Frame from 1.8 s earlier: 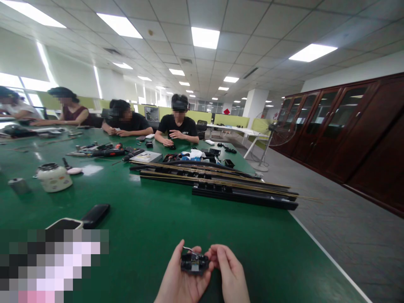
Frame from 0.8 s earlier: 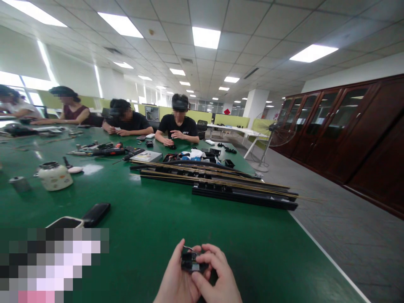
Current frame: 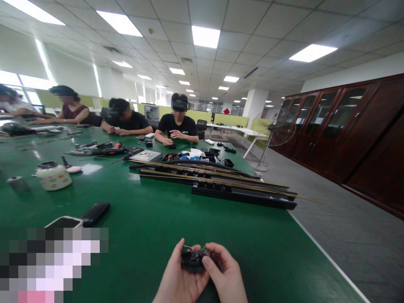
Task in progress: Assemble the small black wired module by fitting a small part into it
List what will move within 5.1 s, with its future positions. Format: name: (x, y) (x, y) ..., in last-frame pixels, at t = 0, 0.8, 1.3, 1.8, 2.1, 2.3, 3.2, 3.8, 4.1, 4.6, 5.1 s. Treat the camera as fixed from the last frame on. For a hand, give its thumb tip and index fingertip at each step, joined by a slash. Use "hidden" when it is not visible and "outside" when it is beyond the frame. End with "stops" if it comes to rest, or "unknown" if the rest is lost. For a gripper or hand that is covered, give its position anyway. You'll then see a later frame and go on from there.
small grey square part: (205, 252) (215, 244) (216, 243) (216, 243) (216, 243) (216, 243) (216, 243) (216, 243) (213, 245) (200, 254) (194, 268)
right hand: (204, 258)/(205, 249) (216, 247)/(216, 243) (219, 246)/(219, 240) (220, 245)/(219, 240) (221, 244)/(219, 241) (221, 245)/(220, 241) (221, 245)/(219, 240) (219, 245)/(219, 240) (216, 247)/(215, 242) (204, 261)/(203, 252) (199, 275)/(193, 266)

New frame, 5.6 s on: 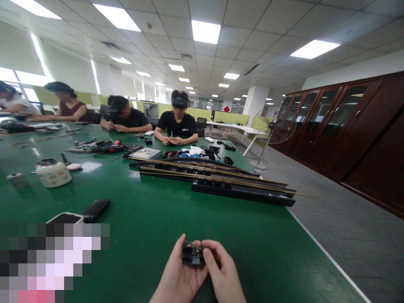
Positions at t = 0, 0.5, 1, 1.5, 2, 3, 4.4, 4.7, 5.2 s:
small grey square part: (196, 260) (197, 261) (197, 261) (197, 261) (196, 261) (197, 261) (197, 259) (201, 253) (209, 244)
right hand: (204, 252)/(200, 245) (211, 245)/(204, 245) (210, 244)/(203, 245) (210, 244)/(203, 247) (210, 244)/(204, 248) (209, 245)/(203, 247) (199, 268)/(195, 256) (201, 260)/(200, 250) (210, 248)/(210, 241)

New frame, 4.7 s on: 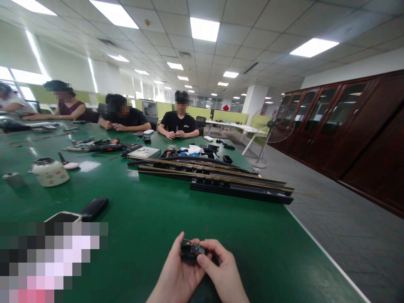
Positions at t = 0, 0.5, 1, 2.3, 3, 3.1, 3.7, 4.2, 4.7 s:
small grey square part: (199, 250) (207, 241) (213, 237) (219, 233) (207, 241) (201, 246) (196, 256) (193, 258) (192, 255)
right hand: (199, 257)/(198, 248) (208, 246)/(208, 238) (217, 239)/(215, 233) (224, 236)/(220, 232) (209, 245)/(209, 237) (203, 254)/(202, 244) (197, 265)/(191, 255) (196, 266)/(193, 251) (214, 238)/(206, 243)

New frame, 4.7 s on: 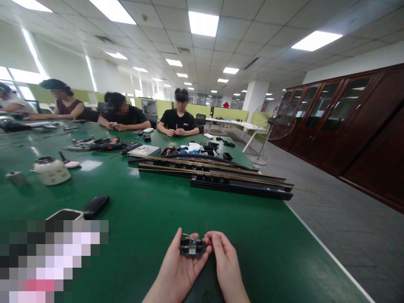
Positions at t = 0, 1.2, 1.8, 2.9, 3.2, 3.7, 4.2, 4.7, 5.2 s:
small grey square part: (192, 250) (192, 250) (193, 250) (197, 253) (207, 242) (224, 231) (229, 232) (229, 231) (215, 232)
right hand: (214, 233)/(205, 238) (211, 238)/(206, 235) (198, 261)/(194, 245) (199, 262)/(196, 249) (207, 248)/(208, 238) (228, 237)/(227, 230) (233, 234)/(230, 228) (233, 233)/(230, 228) (217, 239)/(218, 231)

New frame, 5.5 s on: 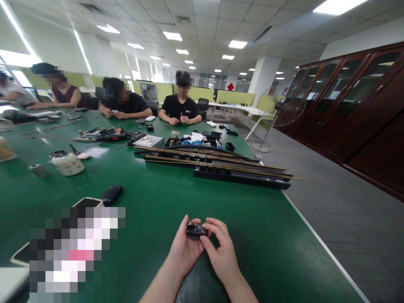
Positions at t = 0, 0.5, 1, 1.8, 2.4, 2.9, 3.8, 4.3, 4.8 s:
small grey square part: (203, 231) (197, 235) (197, 233) (200, 230) (198, 232) (199, 234) (209, 224) (219, 218) (226, 217)
right hand: (204, 237)/(202, 228) (199, 242)/(195, 233) (202, 241)/(202, 223) (204, 236)/(206, 223) (203, 238)/(201, 226) (202, 241)/(198, 231) (209, 228)/(211, 223) (221, 221)/(222, 217) (230, 219)/(228, 214)

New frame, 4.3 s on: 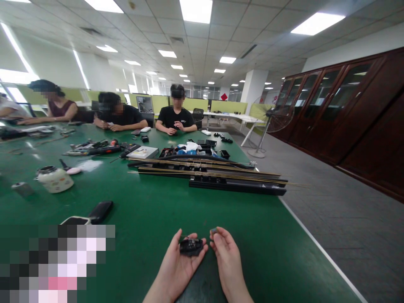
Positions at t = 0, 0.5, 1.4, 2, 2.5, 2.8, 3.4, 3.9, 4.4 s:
small black wired module: (191, 246) (191, 246) (190, 246) (191, 247) (191, 246) (189, 246) (188, 248) (190, 248) (190, 259)
small grey square part: (213, 231) (221, 230) (219, 229) (210, 232) (204, 237) (197, 246) (192, 252) (192, 252) (191, 261)
left hand: (186, 232)/(194, 236) (187, 231)/(195, 237) (185, 231)/(195, 237) (185, 231)/(195, 237) (185, 232)/(193, 236) (186, 232)/(193, 236) (185, 232)/(191, 235) (185, 234)/(193, 238) (178, 257)/(178, 242)
right hand: (216, 235)/(217, 229) (225, 231)/(223, 226) (223, 231)/(221, 226) (212, 236)/(212, 230) (205, 242)/(205, 234) (198, 251)/(196, 243) (193, 258)/(189, 247) (194, 260)/(190, 248) (192, 270)/(190, 253)

